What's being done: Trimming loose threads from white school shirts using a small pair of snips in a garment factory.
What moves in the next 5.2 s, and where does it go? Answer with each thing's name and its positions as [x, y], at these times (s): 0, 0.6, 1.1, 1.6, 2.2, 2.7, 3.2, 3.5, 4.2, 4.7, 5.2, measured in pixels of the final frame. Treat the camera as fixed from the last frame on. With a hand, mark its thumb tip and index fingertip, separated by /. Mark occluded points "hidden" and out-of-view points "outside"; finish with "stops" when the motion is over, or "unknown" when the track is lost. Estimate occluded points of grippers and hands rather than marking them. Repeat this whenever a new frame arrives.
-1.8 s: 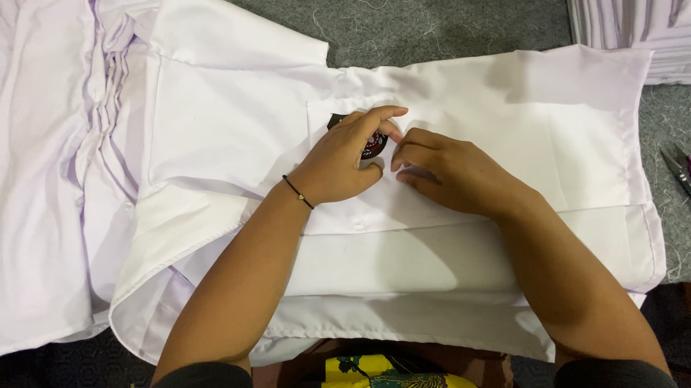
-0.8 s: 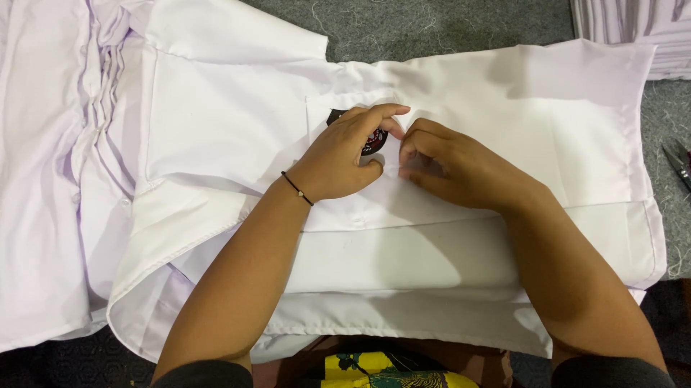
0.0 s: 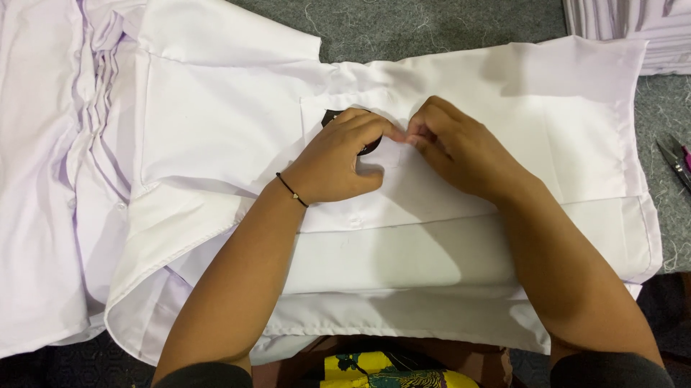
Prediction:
pink and black thread snips: [678, 162] [678, 162] outside [616, 149] [445, 88] [429, 113] [434, 110] [430, 120] [423, 137] stops
left hand: [380, 172]/[401, 139] [389, 164]/[384, 167] [393, 179]/[390, 179] [388, 162]/[385, 165] [385, 170]/[389, 169] [383, 168]/[390, 157] [394, 164]/[388, 165] [385, 155]/[385, 160] [384, 148]/[383, 156] [382, 149]/[381, 156] [379, 141]/[379, 150]
right hand: [414, 141]/[418, 137] [540, 109]/[543, 102] [675, 170]/outside outside [440, 104]/[434, 85] [431, 143]/[420, 116] [433, 140]/[425, 116] [433, 149]/[423, 124] [421, 165]/[412, 149] [419, 160]/[412, 152] [422, 162]/[416, 147]

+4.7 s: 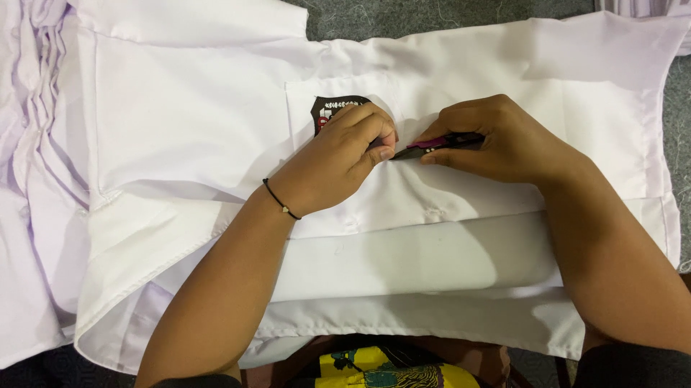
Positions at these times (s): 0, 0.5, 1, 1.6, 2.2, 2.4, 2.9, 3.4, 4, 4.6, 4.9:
pink and black thread snips: [436, 144] [440, 141] [450, 123] [450, 122] [451, 124] [451, 124] [455, 120] [458, 121] [439, 119] [331, 153] [319, 158]
left hand: [385, 147]/[383, 155] [382, 139]/[381, 150] [372, 124]/[370, 131] [378, 158]/[380, 159] [379, 134]/[371, 148] [377, 115]/[346, 142] [349, 91]/[347, 99] [305, 150]/[297, 146] [290, 162]/[284, 160] [275, 165]/[269, 168] [269, 162]/[268, 168]
right hand: [427, 158]/[419, 148] [430, 161]/[423, 143] [439, 137]/[437, 120] [438, 139]/[435, 122] [440, 143]/[433, 122] [441, 142]/[435, 120] [442, 137]/[440, 120] [442, 138]/[437, 120] [421, 142]/[419, 118] [330, 167]/[321, 143] [322, 172]/[314, 151]

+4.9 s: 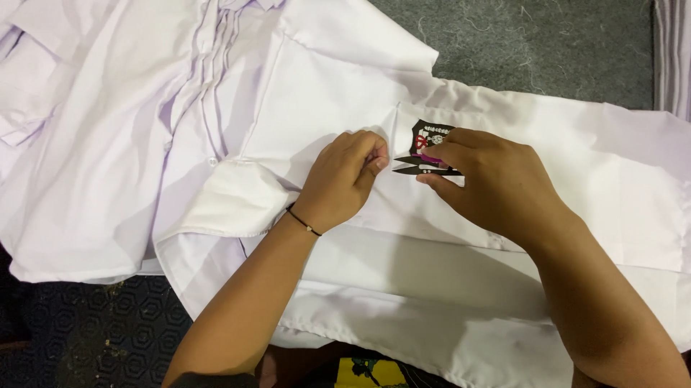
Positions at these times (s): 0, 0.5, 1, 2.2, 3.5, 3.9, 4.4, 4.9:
pink and black thread snips: [432, 164] [416, 160] [413, 163] [514, 89] [507, 95] [511, 95] [530, 86] [545, 79]
left hand: [382, 159]/[381, 163] [375, 156]/[377, 163] [375, 157]/[377, 164] [440, 298]/[437, 293] [438, 231]/[441, 205] [442, 231]/[438, 177] [488, 172]/[473, 131] [483, 133]/[484, 116]
right hand: [431, 176]/[428, 158] [419, 173]/[419, 160] [419, 172]/[419, 161] [521, 97]/[513, 100] [515, 104]/[510, 103] [518, 101]/[512, 101] [536, 95]/[528, 94] [549, 87]/[538, 89]

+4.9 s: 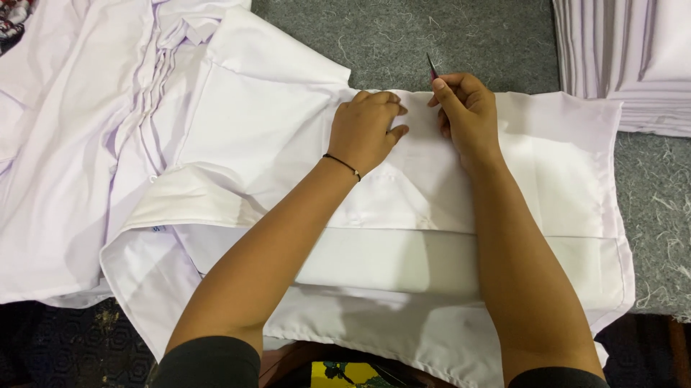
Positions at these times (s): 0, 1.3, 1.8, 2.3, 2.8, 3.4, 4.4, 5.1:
pink and black thread snips: [435, 74] [422, 89] [460, 139] [623, 211] [621, 214] [634, 223] [637, 233] [637, 233]
white school shirt with pocket badge: [405, 218] [392, 223] [389, 222] [389, 222] [389, 222] [389, 222] [387, 221] [382, 230]
left hand: [402, 129]/[402, 114] [258, 196]/[265, 166] [254, 204]/[262, 176] [334, 267]/[324, 218] [371, 376]/[387, 327] [320, 380]/[341, 322] [110, 323]/[84, 285] [101, 323]/[91, 279]
right hand: [437, 81]/[434, 84] [425, 91]/[426, 94] [453, 131]/[461, 122] [610, 207]/[631, 203] [607, 208]/[626, 204] [619, 212]/[637, 206] [616, 230]/[633, 242] [631, 217]/[646, 223]

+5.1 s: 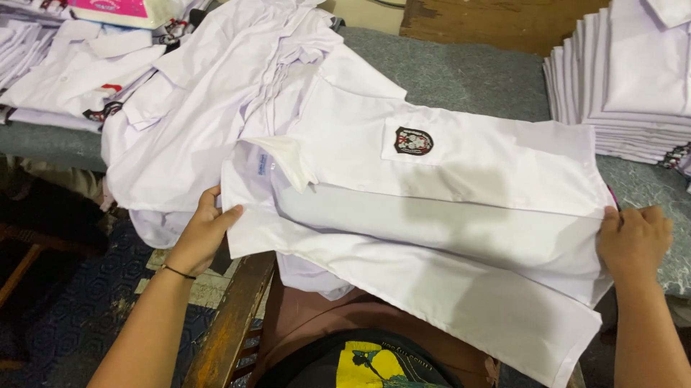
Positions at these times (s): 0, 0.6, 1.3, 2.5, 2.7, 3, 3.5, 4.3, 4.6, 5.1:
left hand: [241, 206]/[227, 186] [252, 216]/[273, 198] [277, 194]/[265, 197] [311, 198]/[301, 176] [314, 192]/[305, 166] [317, 184]/[307, 158] [312, 180]/[303, 160] [313, 180]/[306, 169] [313, 180]/[306, 173] [313, 183]/[309, 182]
right hand: [611, 211]/[623, 218] [491, 199]/[496, 186] [324, 180]/[325, 168] [323, 176]/[325, 174] [322, 175]/[325, 172] [324, 184]/[327, 181] [323, 190]/[324, 188] [322, 186]/[322, 182] [320, 188]/[321, 184] [318, 196]/[322, 187]

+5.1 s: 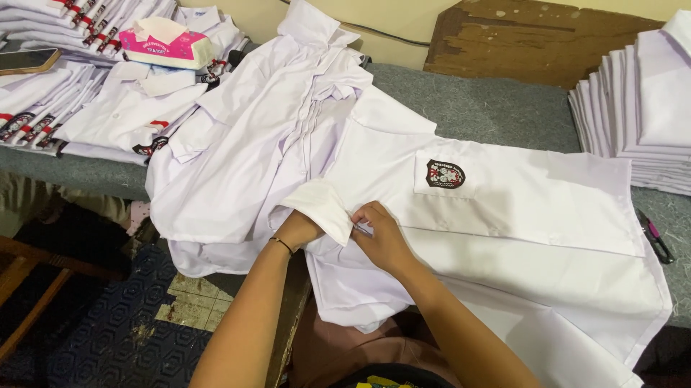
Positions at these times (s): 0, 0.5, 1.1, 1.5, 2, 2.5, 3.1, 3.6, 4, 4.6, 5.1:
left hand: [347, 222]/[340, 219] [330, 228]/[330, 231] [350, 229]/[356, 223] [342, 225]/[345, 226] [339, 221]/[347, 223] [340, 219]/[348, 220] [345, 221]/[355, 221] [346, 218]/[355, 220] [347, 218]/[357, 219] [348, 216]/[357, 220] [347, 212]/[353, 216]
right hand: [350, 234]/[354, 224] [358, 229]/[357, 221] [357, 229]/[360, 228] [357, 228]/[359, 230] [357, 224]/[357, 217] [359, 223]/[358, 216] [364, 221]/[362, 218] [365, 222]/[361, 220] [366, 218]/[363, 220] [366, 222]/[362, 223] [358, 222]/[362, 215]

